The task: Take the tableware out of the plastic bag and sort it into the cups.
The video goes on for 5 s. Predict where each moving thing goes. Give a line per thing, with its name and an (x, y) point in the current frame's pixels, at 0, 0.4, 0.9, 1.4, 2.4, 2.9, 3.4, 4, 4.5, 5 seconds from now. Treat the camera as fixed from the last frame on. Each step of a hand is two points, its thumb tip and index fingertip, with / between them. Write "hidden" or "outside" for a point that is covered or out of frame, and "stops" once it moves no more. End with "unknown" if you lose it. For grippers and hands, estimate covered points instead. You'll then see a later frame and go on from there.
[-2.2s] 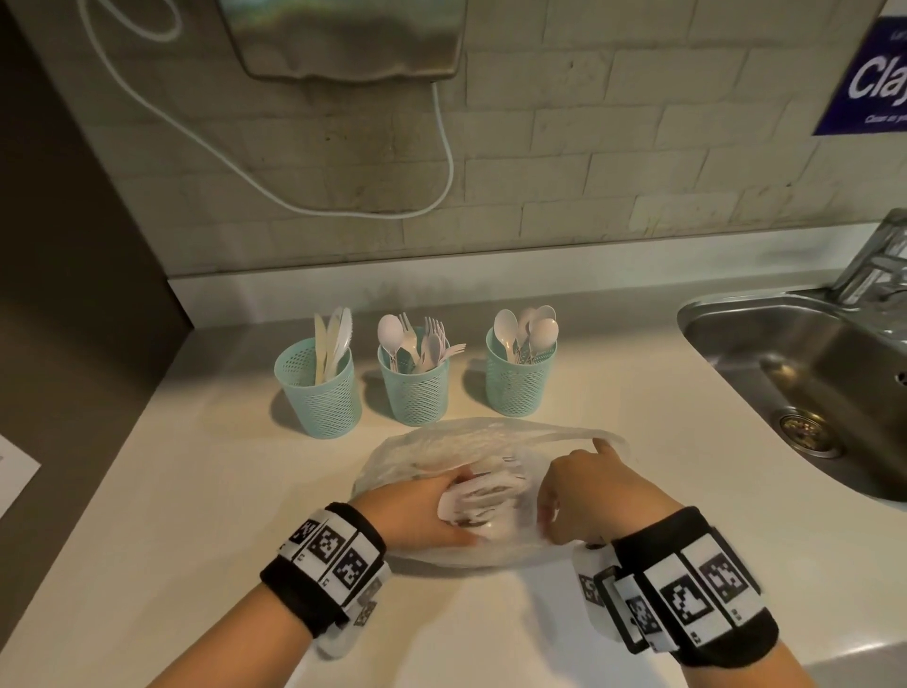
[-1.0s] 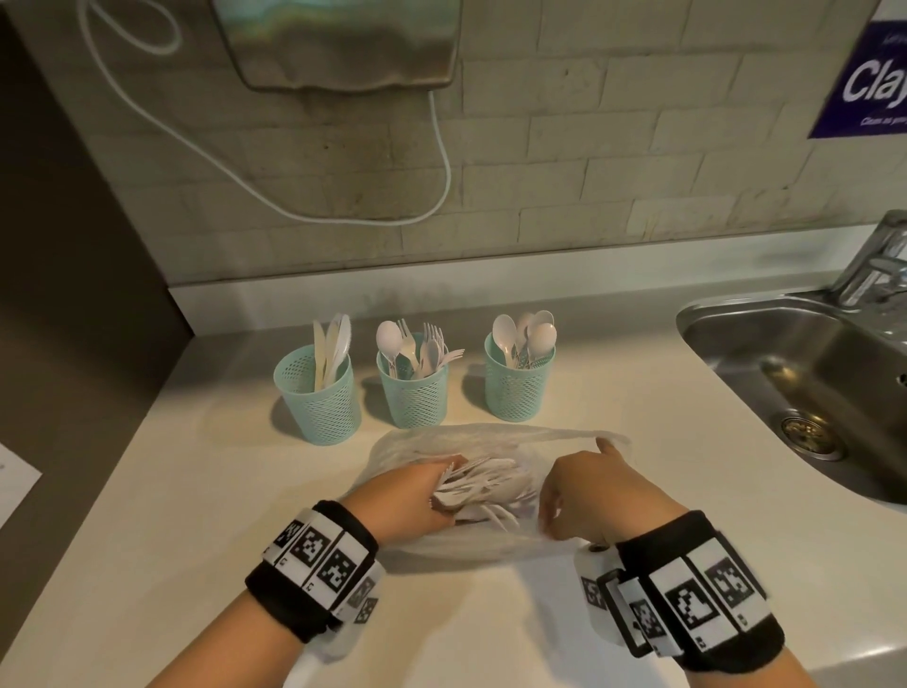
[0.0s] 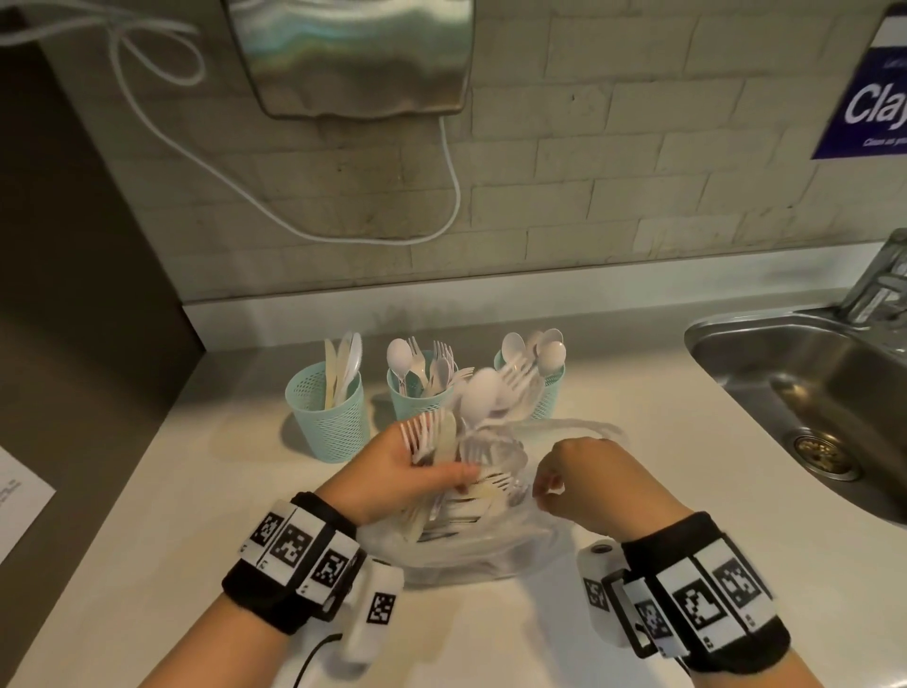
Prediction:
translucent plastic bag: (489, 508) (480, 507) (455, 500) stops
bunch of mixed white and cream plastic cutlery: (456, 443) (417, 403) (418, 410) (377, 405) (335, 408) (335, 410) (335, 410) (329, 409) (349, 399) (371, 395)
few white plastic forks: hidden (439, 374) (443, 388) (430, 384) (407, 363) (415, 378) hidden hidden hidden hidden
white plastic spoon: (400, 359) (400, 359) (400, 359) (400, 359) (400, 359) (400, 359) (400, 359) (396, 356) (410, 309) (550, 306)
left hand: (476, 471)/(472, 457) (436, 385)/(448, 390) (448, 407)/(455, 381) (402, 396)/(400, 367) (356, 387)/(355, 379) (354, 388)/(354, 380) (357, 389)/(356, 380) (352, 386)/(351, 380) (372, 382)/(374, 377) (393, 381)/(394, 372)
right hand: (532, 481)/(523, 485) (508, 462)/(501, 466) (429, 382)/(436, 393) (424, 367)/(423, 383) (393, 356)/(410, 361) (406, 352)/(421, 333) (437, 349)/(424, 342) (399, 348)/(390, 339) (416, 282)/(404, 269) (568, 280)/(547, 264)

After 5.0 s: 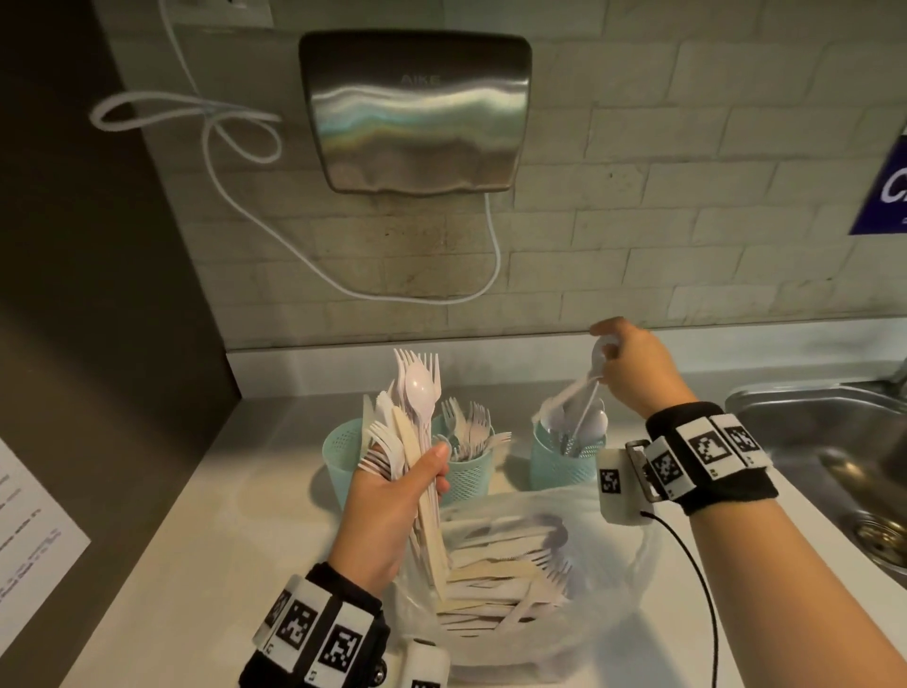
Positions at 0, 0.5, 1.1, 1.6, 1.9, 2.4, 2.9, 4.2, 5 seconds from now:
bunch of mixed white and cream plastic cutlery: (417, 462) (434, 466) (435, 473) (415, 476) (383, 471) (402, 472) (423, 476) (404, 479) (401, 471)
white plastic spoon: (595, 376) (564, 423) hidden hidden hidden hidden hidden hidden hidden
pair of white plastic forks: hidden (456, 381) (462, 393) (474, 363) (490, 354) (458, 429) hidden hidden hidden
pair of white plastic utensils: hidden hidden hidden hidden hidden (413, 403) (441, 401) (485, 332) (464, 433)
small white plastic spoon: hidden hidden hidden hidden hidden hidden hidden (445, 417) (426, 371)
left hand: (440, 449)/(440, 440) (457, 452)/(460, 442) (465, 460)/(468, 446) (440, 450)/(448, 445) (407, 441)/(409, 435) (427, 447)/(434, 434) (455, 458)/(454, 446) (429, 455)/(441, 464) (416, 424)/(430, 418)
right hand: (613, 351)/(590, 333) (540, 382)/(537, 375) (452, 393)/(438, 398) (485, 351)/(480, 334) (501, 340)/(498, 318) (462, 391)/(466, 356) (442, 383)/(436, 373) (516, 282)/(511, 280) (434, 366)/(429, 375)

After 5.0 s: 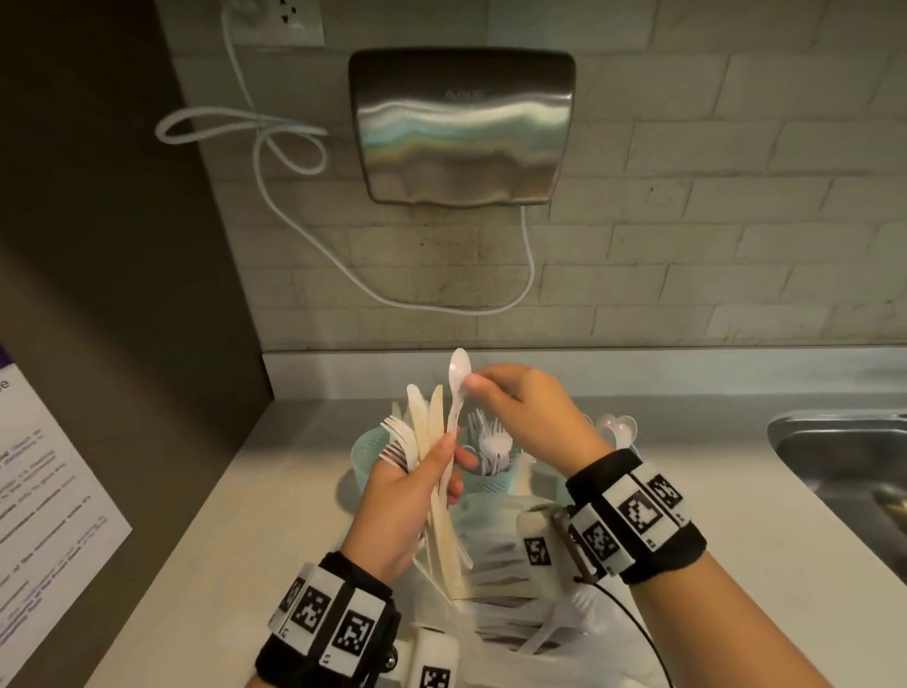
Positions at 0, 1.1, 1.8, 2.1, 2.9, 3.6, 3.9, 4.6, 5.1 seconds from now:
bunch of mixed white and cream plastic cutlery: (429, 482) (443, 458) (474, 432) (480, 458) (412, 476) (256, 456) (240, 442) (374, 361) (496, 388)
small white plastic spoon: (458, 383) (610, 362) (588, 446) hidden hidden hidden hidden hidden hidden
bunch of cream and white plastic knives: hidden (446, 439) (483, 410) (491, 433) (467, 444) (414, 370) (378, 409) (409, 430) (409, 430)
left hand: (446, 435)/(460, 430) (462, 420)/(478, 437) (500, 427)/(502, 426) (509, 442)/(521, 452) (446, 424)/(469, 416) (254, 397)/(283, 412) (274, 408)/(270, 411) (387, 332)/(395, 326) (505, 382)/(512, 378)
right hand: (466, 378)/(460, 387) (606, 371)/(615, 362) (584, 402)/(600, 370) (504, 401)/(489, 417) (460, 380)/(444, 396) (411, 315)/(397, 302) (359, 385)/(354, 372) (447, 375)/(457, 353) (556, 559)/(554, 529)

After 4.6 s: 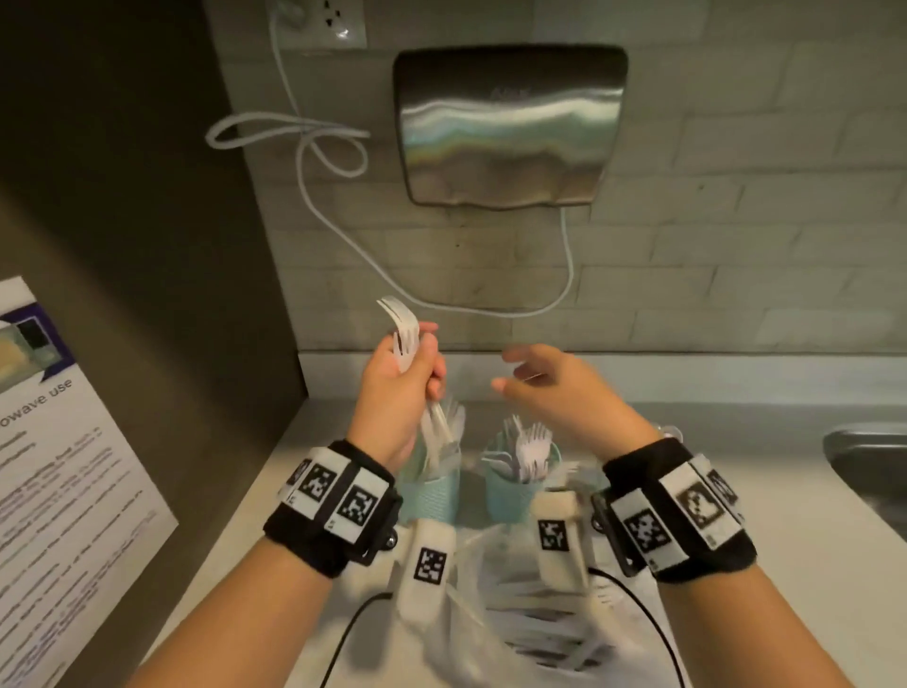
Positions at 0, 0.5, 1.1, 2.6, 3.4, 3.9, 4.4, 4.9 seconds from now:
translucent plastic bag: (553, 613) (553, 613) (545, 617) (582, 635) (598, 643) (599, 634) (600, 630) (655, 671)
bunch of mixed white and cream plastic cutlery: (415, 366) (535, 394) (536, 455) hidden hidden hidden hidden hidden
bunch of plastic forks, spoons and knives: hidden hidden hidden hidden (596, 626) (589, 607) (592, 527) (554, 478)
pair of white plastic spoons: hidden hidden hidden hidden hidden hidden (636, 522) (610, 420)
left hand: (429, 337)/(436, 331) (545, 389)/(552, 385) (554, 443)/(516, 373) (590, 669)/(566, 604) (582, 671)/(560, 625) (580, 654)/(551, 617) (607, 565)/(600, 549) (601, 476)/(610, 472)
right hand: (489, 382)/(498, 359) (604, 579)/(600, 546) (594, 606)/(585, 565) (620, 655)/(609, 633) (643, 658)/(629, 638) (636, 625)/(624, 566) (636, 609)/(628, 514) (612, 443)/(590, 463)

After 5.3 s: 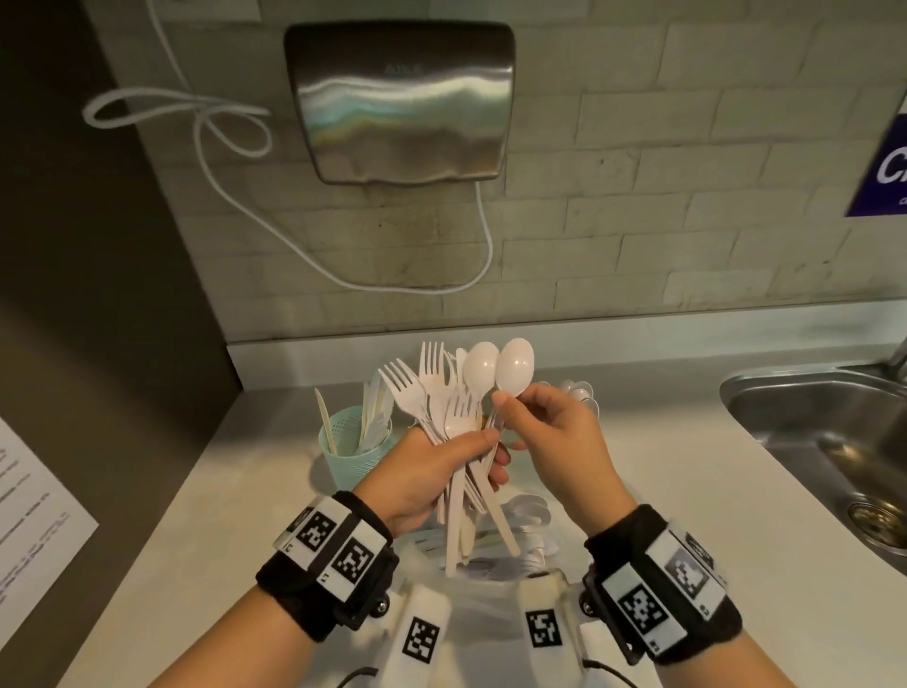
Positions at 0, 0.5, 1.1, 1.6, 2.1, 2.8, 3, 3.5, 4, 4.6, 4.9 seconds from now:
bunch of plastic forks, spoons and knives: (453, 447) (456, 451) (446, 449) (438, 442) (446, 435) (439, 448) (432, 444) (449, 440) (447, 429) (449, 428) (454, 434)
pair of white plastic spoons: (497, 380) (521, 383) (634, 327) (555, 375) (553, 406) hidden hidden hidden hidden hidden hidden
white plastic fork: hidden hidden hidden hidden (459, 407) (465, 419) (501, 388) (512, 377) (578, 345) (574, 332) (491, 366)
white plastic spoon: hidden hidden hidden hidden hidden (449, 398) (446, 405) (490, 392) (574, 399) (563, 404) hidden
left hand: (495, 431)/(511, 427) (498, 438)/(516, 438) (487, 430)/(480, 448) (483, 427)/(478, 440) (467, 421)/(480, 413) (461, 415)/(478, 416) (450, 411)/(473, 418) (469, 409)/(492, 421) (473, 407)/(479, 421) (471, 401)/(484, 414) (478, 431)/(496, 417)
right hand: (499, 395)/(493, 411) (502, 392)/(492, 409) (608, 340)/(604, 328) (533, 388)/(535, 377) (527, 354)/(525, 340) (450, 429)/(468, 437) (484, 391)/(490, 397) (482, 390)/(490, 418) (567, 356)/(566, 374) (545, 349)/(559, 351) (452, 398)/(469, 417)

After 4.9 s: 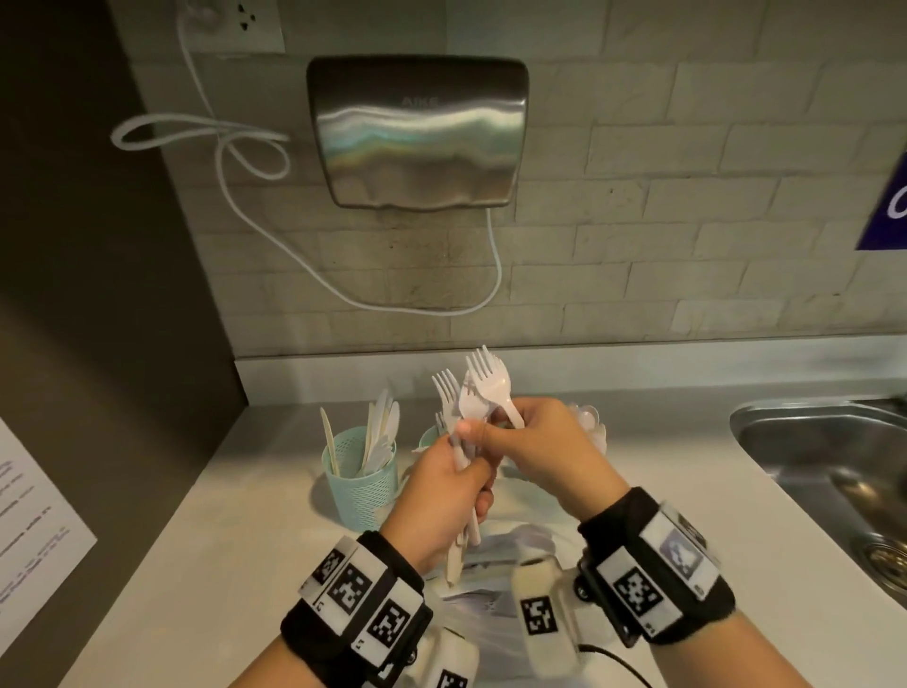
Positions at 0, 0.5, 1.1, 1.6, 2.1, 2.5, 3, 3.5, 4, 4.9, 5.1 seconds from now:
translucent plastic bag: (517, 584) (517, 584) (517, 584) (517, 584) (517, 584) (517, 584) (517, 584) (517, 584) (517, 584) (485, 601) (488, 581)
bunch of plastic forks, spoons and knives: (459, 461) (460, 459) (451, 447) (446, 422) (294, 345) (338, 384) (362, 422) (369, 415) hidden hidden hidden
white plastic fork: (499, 393) (537, 376) (505, 374) (491, 364) (488, 312) (466, 363) (466, 383) (465, 409) (468, 417) stops
left hand: (483, 459)/(503, 445) (470, 420)/(494, 432) (469, 429)/(475, 431) (477, 435)/(473, 429) (291, 323)/(319, 317) (341, 379)/(355, 374) (367, 440)/(363, 415) (371, 430)/(364, 412) (380, 401)/(381, 399) (401, 532)/(407, 539) (408, 508)/(423, 514)
right hand: (458, 425)/(475, 445) (498, 384)/(498, 402) (455, 399)/(470, 412) (461, 386)/(466, 392) (457, 306)/(449, 313) (435, 368)/(443, 374) (433, 393)/(441, 378) (431, 405)/(449, 382) (445, 335)/(449, 321) (575, 564)/(575, 544) (549, 509)/(554, 525)

